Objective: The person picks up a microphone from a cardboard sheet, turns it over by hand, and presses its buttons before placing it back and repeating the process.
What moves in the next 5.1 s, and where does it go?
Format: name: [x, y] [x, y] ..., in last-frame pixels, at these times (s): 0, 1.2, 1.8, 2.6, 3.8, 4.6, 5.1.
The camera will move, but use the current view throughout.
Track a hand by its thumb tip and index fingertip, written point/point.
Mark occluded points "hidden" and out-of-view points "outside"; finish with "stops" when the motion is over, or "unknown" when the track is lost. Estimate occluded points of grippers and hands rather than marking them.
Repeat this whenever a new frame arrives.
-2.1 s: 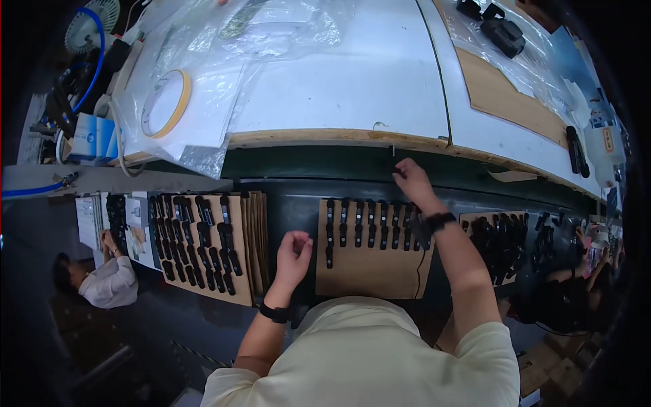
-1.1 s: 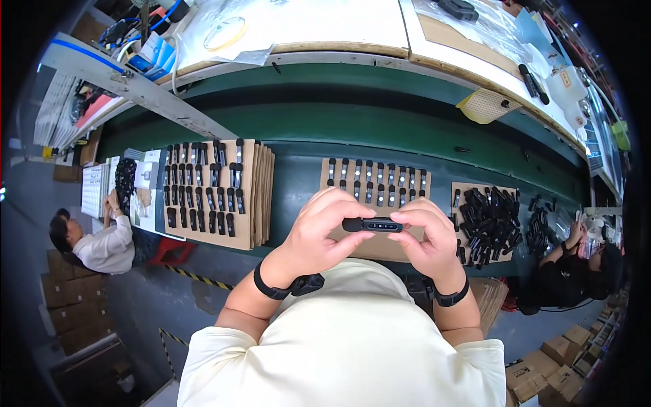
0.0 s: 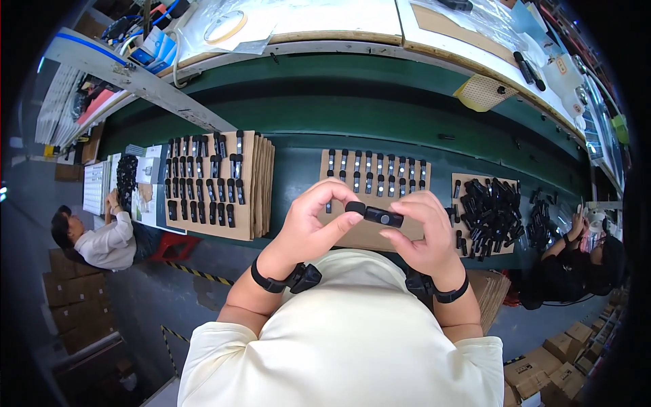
black wireless microphone: [374, 214] [345, 206] stops
black wireless microphone: [446, 136] [446, 136] [446, 136] [446, 136] [414, 198] [426, 201] [488, 193]
left hand: [359, 219]/[354, 207] [326, 218]/[324, 208] [326, 217]/[323, 207] [302, 246]/[297, 243] [418, 210]/[422, 177] [432, 204]/[437, 187] [454, 201]/[461, 179]
right hand: [385, 228]/[394, 208] [348, 215]/[355, 215] [360, 211]/[364, 211] [418, 136]/[418, 129] [438, 211]/[445, 191] [448, 220]/[463, 202] [495, 211]/[514, 198]

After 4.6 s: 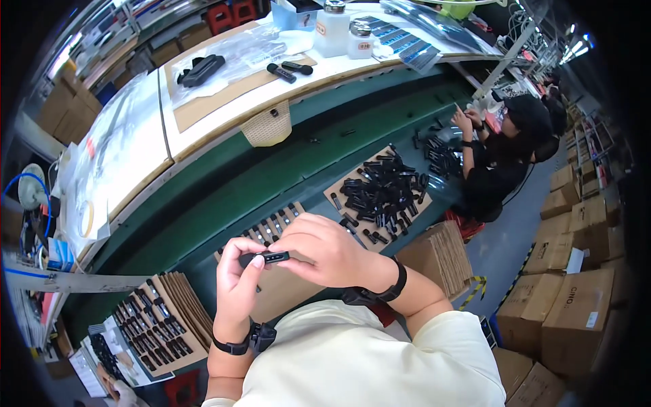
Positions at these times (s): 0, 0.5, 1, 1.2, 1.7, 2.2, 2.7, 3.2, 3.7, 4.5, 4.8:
black wireless microphone: [267, 258] [313, 208] [301, 155] [288, 104] [277, 78] stops
black wireless microphone: hidden hidden hidden hidden hidden hidden hidden hidden [293, 224] [268, 303] [268, 321]
black wireless microphone: hidden hidden hidden hidden hidden hidden hidden hidden [307, 222] [297, 302] [307, 325]
left hand: [267, 260]/[262, 244] [283, 244]/[279, 222] [269, 249]/[267, 235] [248, 269]/[246, 259] [231, 276]/[232, 270] [253, 263]/[254, 259] [248, 275]/[249, 273] [250, 264]/[251, 263] [270, 246]/[267, 238] [267, 311]/[261, 298] [266, 328]/[259, 315]
right hand: [288, 262]/[279, 245] [326, 221]/[328, 199] [315, 171]/[317, 152] [299, 121]/[304, 105] [301, 92]/[308, 76] [333, 161]/[333, 149] [311, 157]/[308, 151] [273, 173]/[274, 169] [300, 229]/[300, 219] [280, 309]/[273, 296] [280, 329]/[272, 315]

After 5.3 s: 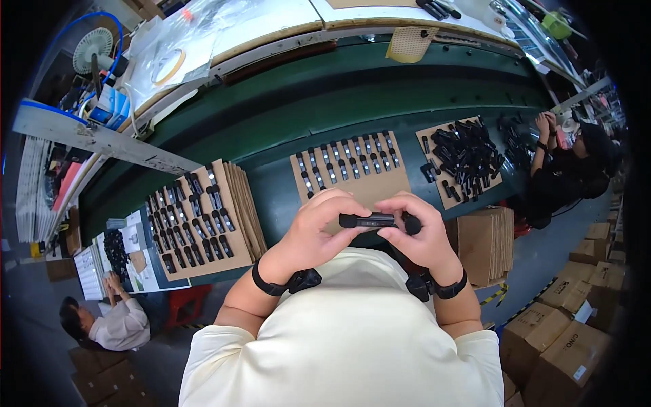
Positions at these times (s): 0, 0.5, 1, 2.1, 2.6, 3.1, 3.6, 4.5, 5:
black wireless microphone: [366, 220] [357, 205] [360, 210] [341, 195] [340, 194] [337, 190] stops
black wireless microphone: [411, 223] [396, 215] [401, 228] [347, 196] [344, 194] [345, 190] [327, 190] [336, 216] [337, 217]
left hand: [357, 231]/[362, 212] [350, 219]/[348, 201] [351, 220]/[350, 207] [306, 208]/[300, 203] [311, 212]/[304, 205] [310, 203]/[303, 191] [332, 211]/[333, 187] [346, 233]/[350, 207] [352, 228]/[351, 209]
right hand: [379, 230]/[381, 211] [373, 219]/[373, 201] [374, 219]/[377, 204] [341, 203]/[348, 197] [340, 202]/[348, 198] [346, 200]/[348, 190] [351, 209]/[348, 185] [360, 224]/[361, 208] [360, 230]/[367, 206]

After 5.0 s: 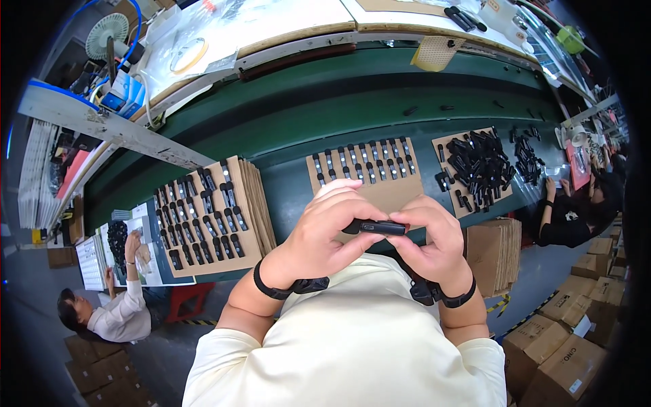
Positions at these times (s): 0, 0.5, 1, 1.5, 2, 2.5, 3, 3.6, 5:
black wireless microphone: [375, 227] [384, 211] [370, 200] [365, 193] stops
black wireless microphone: [410, 110] [410, 110] [410, 110] [410, 110] [370, 83] [335, 60] [281, 55] [273, 125] [377, 191]
left hand: [377, 236]/[379, 217] [369, 221]/[380, 207] [321, 212]/[315, 199] [321, 217]/[313, 208] [296, 207]/[290, 203] [297, 178]/[292, 168] [343, 191]/[343, 167] [349, 218]/[356, 198] [315, 211]/[310, 204]
right hand: [386, 238]/[395, 215] [384, 223]/[383, 205] [371, 208]/[376, 205] [372, 190]/[379, 189] [386, 124]/[386, 116] [366, 130]/[365, 120] [367, 186]/[363, 168] [375, 215]/[376, 195] [379, 204]/[385, 203]

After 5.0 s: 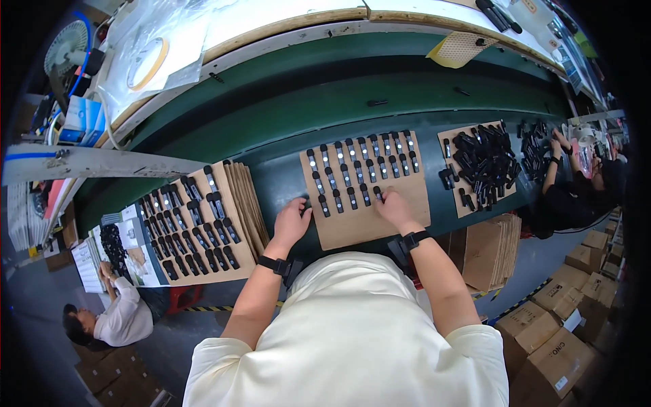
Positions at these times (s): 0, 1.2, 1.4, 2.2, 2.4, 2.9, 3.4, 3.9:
black wireless microphone: [376, 103] [338, 91] [319, 108] [377, 345] [386, 352] [381, 342] [382, 260] [390, 193]
left hand: [311, 210]/[305, 202] [300, 181]/[295, 177] [325, 178]/[316, 155] [360, 258]/[365, 245] [365, 262]/[370, 250] [365, 264]/[369, 253] [364, 235]/[367, 221] [309, 211]/[307, 207]
right hand: [378, 201]/[385, 198] [355, 131]/[351, 119] [357, 164]/[350, 147] [383, 263]/[386, 243] [385, 266]/[386, 246] [381, 264]/[387, 252] [385, 229]/[383, 213] [387, 198]/[394, 197]

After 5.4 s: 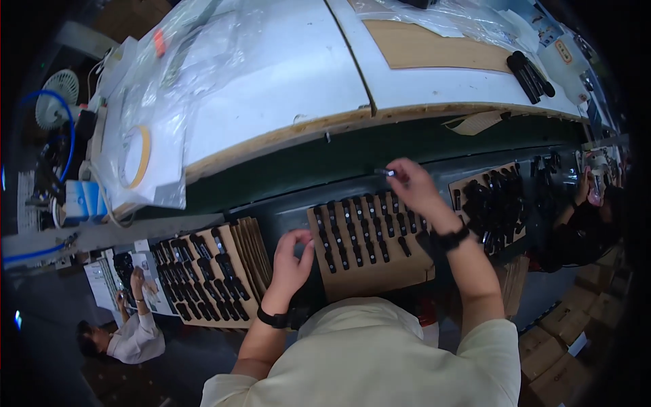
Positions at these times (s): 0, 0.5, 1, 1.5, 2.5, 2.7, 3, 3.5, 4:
black wireless microphone: [384, 172] [347, 368] outside outside [441, 273] [442, 269] [445, 268] [440, 264] [434, 260]
left hand: [309, 242]/[305, 234] [355, 326]/[358, 314] [354, 359]/[359, 361] [364, 344]/[367, 331] [388, 254]/[387, 249] [398, 243]/[399, 240] [393, 244]/[395, 242] [386, 244]/[390, 242] [386, 243]/[391, 238]
right hand: [391, 181]/[391, 168] [375, 326]/[375, 319] [372, 364]/[378, 356] [387, 343]/[390, 339] [415, 252]/[420, 247] [416, 256]/[420, 252] [415, 258]/[421, 254] [407, 252]/[412, 248] [401, 251]/[406, 246]

